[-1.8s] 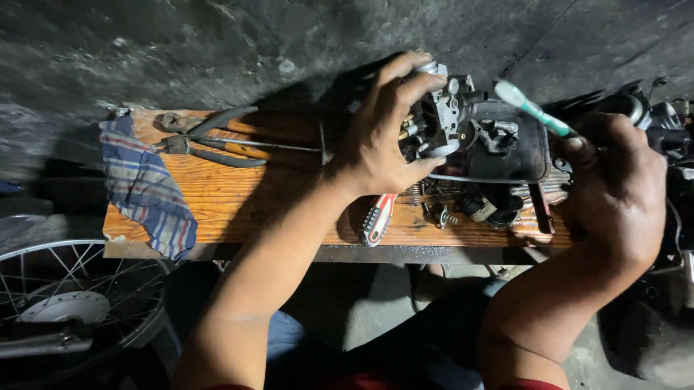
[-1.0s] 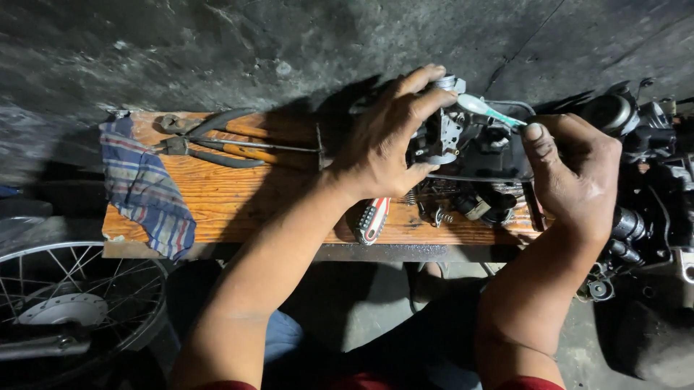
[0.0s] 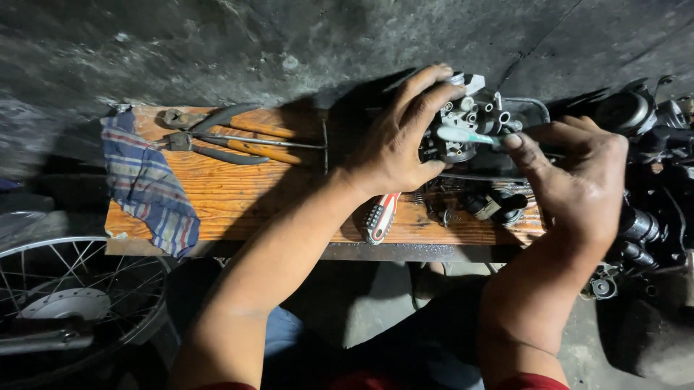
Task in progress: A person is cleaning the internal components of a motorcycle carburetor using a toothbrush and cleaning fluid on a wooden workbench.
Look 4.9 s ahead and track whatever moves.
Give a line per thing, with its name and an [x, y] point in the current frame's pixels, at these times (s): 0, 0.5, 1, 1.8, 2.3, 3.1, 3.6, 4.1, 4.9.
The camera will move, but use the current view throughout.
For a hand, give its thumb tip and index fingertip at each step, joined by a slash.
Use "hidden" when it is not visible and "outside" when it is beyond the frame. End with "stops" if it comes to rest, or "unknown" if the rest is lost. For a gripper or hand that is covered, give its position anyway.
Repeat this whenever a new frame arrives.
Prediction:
green and white toothbrush: [497, 141] [500, 141] [508, 123] [511, 135] [510, 137] [529, 143] [531, 137] [533, 136] [520, 124]
right hand: [505, 140]/[522, 137] [508, 139]/[525, 141] [518, 125]/[543, 112] [524, 137]/[543, 141] [521, 139]/[548, 160] [547, 143]/[565, 144] [544, 134]/[562, 139] [547, 132]/[563, 135] [535, 116]/[555, 126]

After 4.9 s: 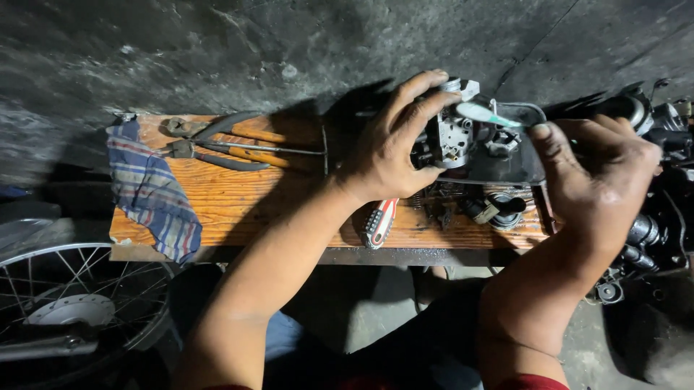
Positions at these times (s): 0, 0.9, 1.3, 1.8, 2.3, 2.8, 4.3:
silver metal carburetor body: [453, 125] [464, 131] [469, 131] [466, 109] [445, 96] [447, 96] [442, 97]
green and white toothbrush: [514, 126] [554, 99] [556, 131] [554, 126] [576, 87] [505, 148] [546, 133]
left hand: [443, 160]/[457, 97] [441, 162]/[461, 106] [453, 167]/[465, 104] [461, 160]/[431, 66] [447, 143]/[404, 58] [451, 152]/[409, 55] [447, 142]/[401, 61]
right hand: [529, 117]/[549, 128] [534, 121]/[542, 136] [523, 151]/[520, 130] [507, 137]/[512, 128] [594, 113]/[570, 114] [522, 164]/[529, 140] [574, 139]/[593, 142]

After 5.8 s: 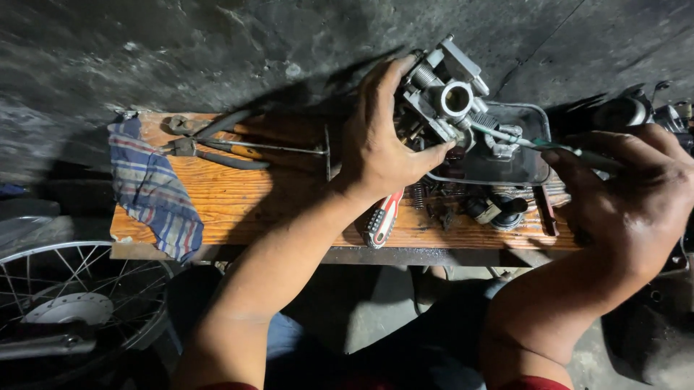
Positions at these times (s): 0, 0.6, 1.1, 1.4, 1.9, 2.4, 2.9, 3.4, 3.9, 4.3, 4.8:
silver metal carburetor body: [446, 95] [448, 99] [448, 99] [455, 105] [455, 104] [454, 101] [453, 103] [461, 106] stops
green and white toothbrush: [537, 145] [531, 141] [572, 145] [520, 147] [502, 153] [524, 144] [528, 136] [518, 138] [522, 141] [541, 131] [515, 132]
left hand: [447, 138]/[405, 61] [449, 143]/[413, 64] [448, 141]/[411, 62] [449, 149]/[420, 66] [445, 143]/[422, 65] [448, 145]/[421, 64] [447, 148]/[419, 65] [450, 153]/[430, 68] [452, 155]/[430, 67] [452, 151]/[428, 64] [451, 160]/[434, 68]
right hand: [549, 161]/[579, 137] [535, 154]/[566, 141] [613, 159]/[610, 160] [541, 151]/[557, 136] [509, 149]/[538, 143] [543, 138]/[568, 132] [539, 129]/[564, 126] [514, 136]/[572, 164] [529, 134]/[555, 149] [542, 123]/[578, 130] [511, 132]/[545, 112]

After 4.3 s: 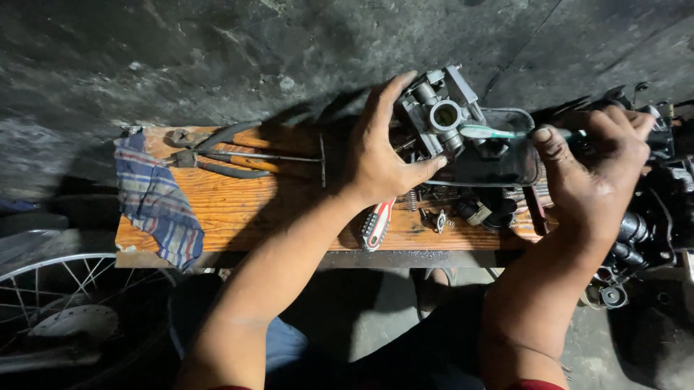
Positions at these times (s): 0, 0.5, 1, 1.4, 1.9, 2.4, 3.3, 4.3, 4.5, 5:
silver metal carburetor body: [441, 113] [443, 117] [445, 123] [441, 125] [442, 126] [440, 124] [432, 111] [432, 132] stops
green and white toothbrush: [524, 134] [497, 136] [514, 141] [517, 135] [497, 143] [524, 134] [545, 124] [515, 138] stops
left hand: [439, 156]/[410, 75] [439, 165]/[416, 79] [439, 169]/[425, 83] [429, 173]/[422, 82] [433, 172]/[422, 83] [426, 169]/[417, 81] [427, 156]/[405, 68] [423, 156]/[421, 84] [421, 162]/[422, 83] [425, 164]/[421, 83]
right hand: [524, 127]/[560, 133] [493, 137]/[526, 116] [525, 140]/[544, 124] [520, 132]/[550, 117] [501, 138]/[518, 127] [532, 125]/[559, 129] [556, 109]/[582, 115] [527, 124]/[566, 153] [517, 125]/[558, 153] [522, 123]/[556, 153]

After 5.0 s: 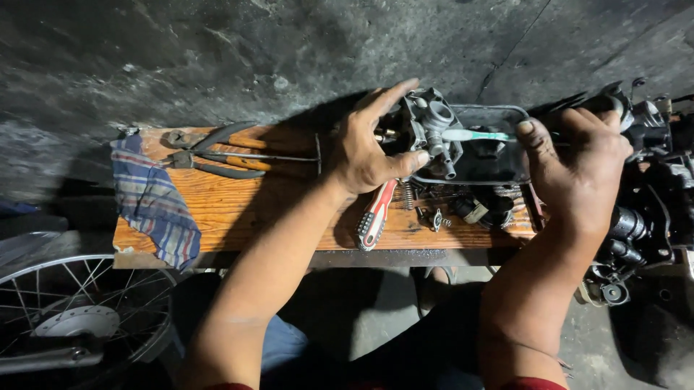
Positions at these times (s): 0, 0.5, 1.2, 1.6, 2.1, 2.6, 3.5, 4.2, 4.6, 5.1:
silver metal carburetor body: [427, 131] [429, 127] [441, 121] [440, 119] [439, 121] [440, 124] [443, 118] [437, 117] [446, 124] [441, 128]
green and white toothbrush: [509, 138] [511, 132] [528, 126] [527, 128] [524, 127] [527, 126] [539, 130] [524, 137] [529, 118] [522, 131]
left hand: [421, 163]/[417, 82] [422, 159]/[415, 77] [437, 157]/[418, 77] [437, 153]/[416, 77] [434, 156]/[416, 79] [435, 158]/[418, 81] [437, 168]/[420, 76] [434, 161]/[419, 76] [434, 158]/[435, 92] [433, 153]/[439, 105]
right hand: [519, 121]/[553, 150] [524, 116]/[561, 150] [545, 108]/[568, 117] [547, 106]/[569, 118] [543, 107]/[565, 130] [542, 105]/[561, 126] [558, 114]/[562, 142] [529, 115]/[560, 151] [553, 101]/[571, 115] [543, 122]/[564, 125]

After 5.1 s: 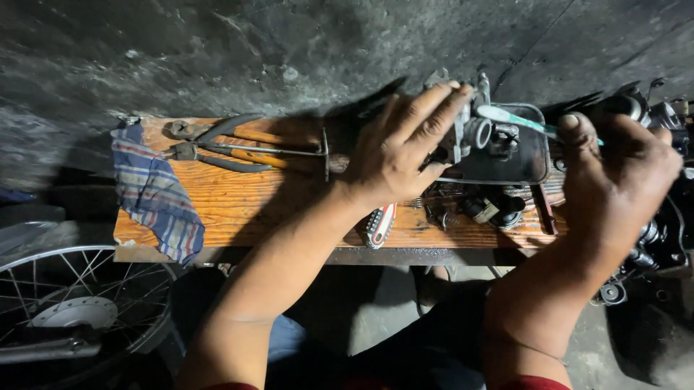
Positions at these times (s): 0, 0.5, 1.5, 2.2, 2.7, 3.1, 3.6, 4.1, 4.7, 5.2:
silver metal carburetor body: [460, 121] [465, 121] [455, 108] [453, 104] [450, 98] [466, 105] [460, 102] [453, 102] stops
green and white toothbrush: [541, 128] [544, 124] [509, 148] [560, 128] [521, 133] [518, 118] [531, 124] [533, 132] [516, 139] [527, 132]
left hand: [448, 147]/[462, 98] [456, 157]/[466, 98] [437, 133]/[454, 85] [449, 139]/[444, 76] [452, 135]/[437, 69] [457, 144]/[458, 73] [471, 144]/[444, 63] [469, 144]/[440, 65] stops
right hand: [564, 120]/[586, 123] [573, 111]/[586, 126] [510, 142]/[539, 146] [577, 132]/[595, 136] [540, 137]/[562, 148] [533, 120]/[549, 129] [551, 129]/[554, 136] [557, 135]/[572, 162] [534, 136]/[543, 155] [544, 129]/[570, 149]

